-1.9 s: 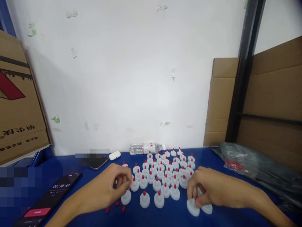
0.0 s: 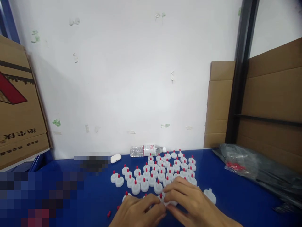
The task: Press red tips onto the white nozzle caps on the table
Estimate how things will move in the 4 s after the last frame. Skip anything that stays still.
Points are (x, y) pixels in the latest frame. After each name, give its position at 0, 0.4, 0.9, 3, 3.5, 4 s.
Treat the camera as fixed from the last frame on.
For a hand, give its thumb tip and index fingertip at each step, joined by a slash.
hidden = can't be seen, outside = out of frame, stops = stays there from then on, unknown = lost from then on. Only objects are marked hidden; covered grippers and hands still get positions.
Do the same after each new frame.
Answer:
white nozzle cap: (171, 202) (171, 204) (171, 202) hidden hidden (152, 213)
small red tip: hidden hidden (160, 197) hidden hidden (152, 205)
left hand: (163, 210)/(164, 210) (164, 210)/(161, 210) (159, 204)/(166, 207) outside/(164, 216) (146, 196)/(140, 217) (120, 192)/(110, 193)

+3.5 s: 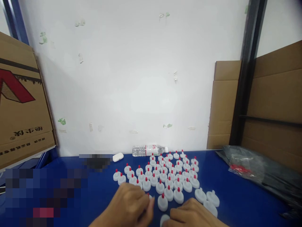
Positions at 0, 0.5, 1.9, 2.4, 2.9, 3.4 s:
white nozzle cap: (200, 195) hidden hidden hidden hidden (171, 220)
small red tip: (112, 211) (112, 211) (148, 213) hidden hidden hidden
left hand: (148, 195)/(143, 215) (123, 190)/(114, 191) outside/(149, 218) outside outside (169, 220)/(165, 216)

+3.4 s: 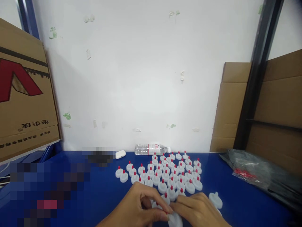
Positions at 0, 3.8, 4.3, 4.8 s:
white nozzle cap: (175, 219) hidden hidden (174, 212)

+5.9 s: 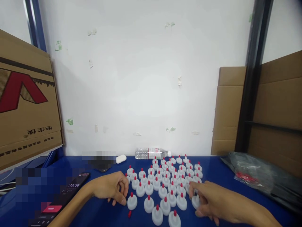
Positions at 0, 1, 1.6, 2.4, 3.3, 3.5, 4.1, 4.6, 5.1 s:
white nozzle cap: (196, 201) (182, 191) (179, 189) (174, 202) (171, 201) (171, 202) (172, 208) (172, 210) (184, 185)
small red tip: hidden hidden hidden hidden (171, 210) (172, 211) (169, 215) (172, 218) (178, 188)
left hand: (126, 207)/(123, 200) (127, 197)/(124, 194) (128, 185)/(130, 189) (168, 209)/(172, 208) (176, 218)/(170, 196) (174, 221)/(171, 184) (171, 225)/(173, 191) outside/(174, 196) (145, 186)/(141, 194)
right hand: (202, 216)/(192, 201) (184, 199)/(178, 189) (180, 199)/(172, 184) (177, 213)/(168, 195) (181, 204)/(168, 195) (181, 203)/(167, 191) (178, 212)/(168, 198) (176, 213)/(168, 204) (184, 186)/(176, 179)

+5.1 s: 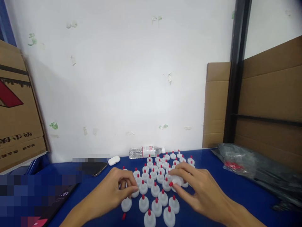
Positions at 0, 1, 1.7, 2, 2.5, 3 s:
white nozzle cap: (176, 181) (179, 195) (178, 198) (178, 198) hidden hidden
white nozzle cap: hidden hidden (200, 196) (188, 189) (166, 201) (166, 202)
small red tip: (171, 184) (177, 189) (178, 191) (178, 191) hidden hidden
small red tip: (124, 216) hidden hidden hidden (155, 198) (158, 197)
left hand: (138, 187)/(135, 196) (121, 221)/(124, 221) outside/(121, 225) (131, 209)/(130, 210) (157, 193)/(157, 195) (160, 199)/(158, 201)
right hand: (176, 182)/(169, 176) (178, 193)/(179, 195) (209, 203)/(199, 193) (189, 192)/(188, 191) (168, 210)/(162, 201) (166, 211)/(161, 198)

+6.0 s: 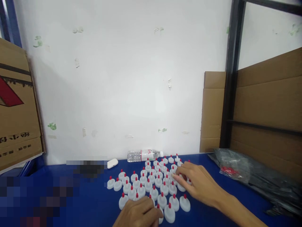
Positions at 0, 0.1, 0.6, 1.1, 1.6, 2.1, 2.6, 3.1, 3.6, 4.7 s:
white nozzle cap: (159, 215) (159, 215) (159, 215) (159, 215) (160, 221) (159, 224) hidden hidden hidden hidden
white nozzle cap: (169, 214) (169, 214) (169, 214) (169, 214) (172, 219) (174, 221) stops
small red tip: (158, 206) (158, 206) (158, 206) (158, 206) (160, 217) (160, 221) hidden hidden hidden hidden
small red tip: (170, 206) (170, 206) (170, 206) (170, 206) (172, 212) (174, 216) (175, 218) stops
white nozzle cap with red tip: (124, 202) (124, 202) (124, 202) (127, 204) (131, 205) (133, 205) stops
white nozzle cap with red tip: (174, 203) (174, 203) (174, 203) (174, 203) (185, 208) (186, 210) stops
white nozzle cap with red tip: (184, 203) (184, 203) (184, 203) (184, 203) (192, 202) (196, 207) stops
left hand: (151, 208)/(160, 216) (144, 198)/(154, 199) (124, 174)/(124, 170) (132, 174)/(134, 170) (136, 175)/(138, 168) (135, 174)/(138, 168) (138, 175)/(136, 162) (121, 161)/(122, 165) (118, 159)/(120, 165) (122, 164)/(123, 170)
right hand: (175, 174)/(180, 181) (181, 161)/(179, 165) (182, 159)/(177, 158) (180, 160)/(175, 161) (173, 164)/(166, 166) (170, 167)/(164, 167) (173, 166)/(166, 165) (180, 168)/(176, 168) (179, 172)/(174, 169) (179, 172)/(174, 169)

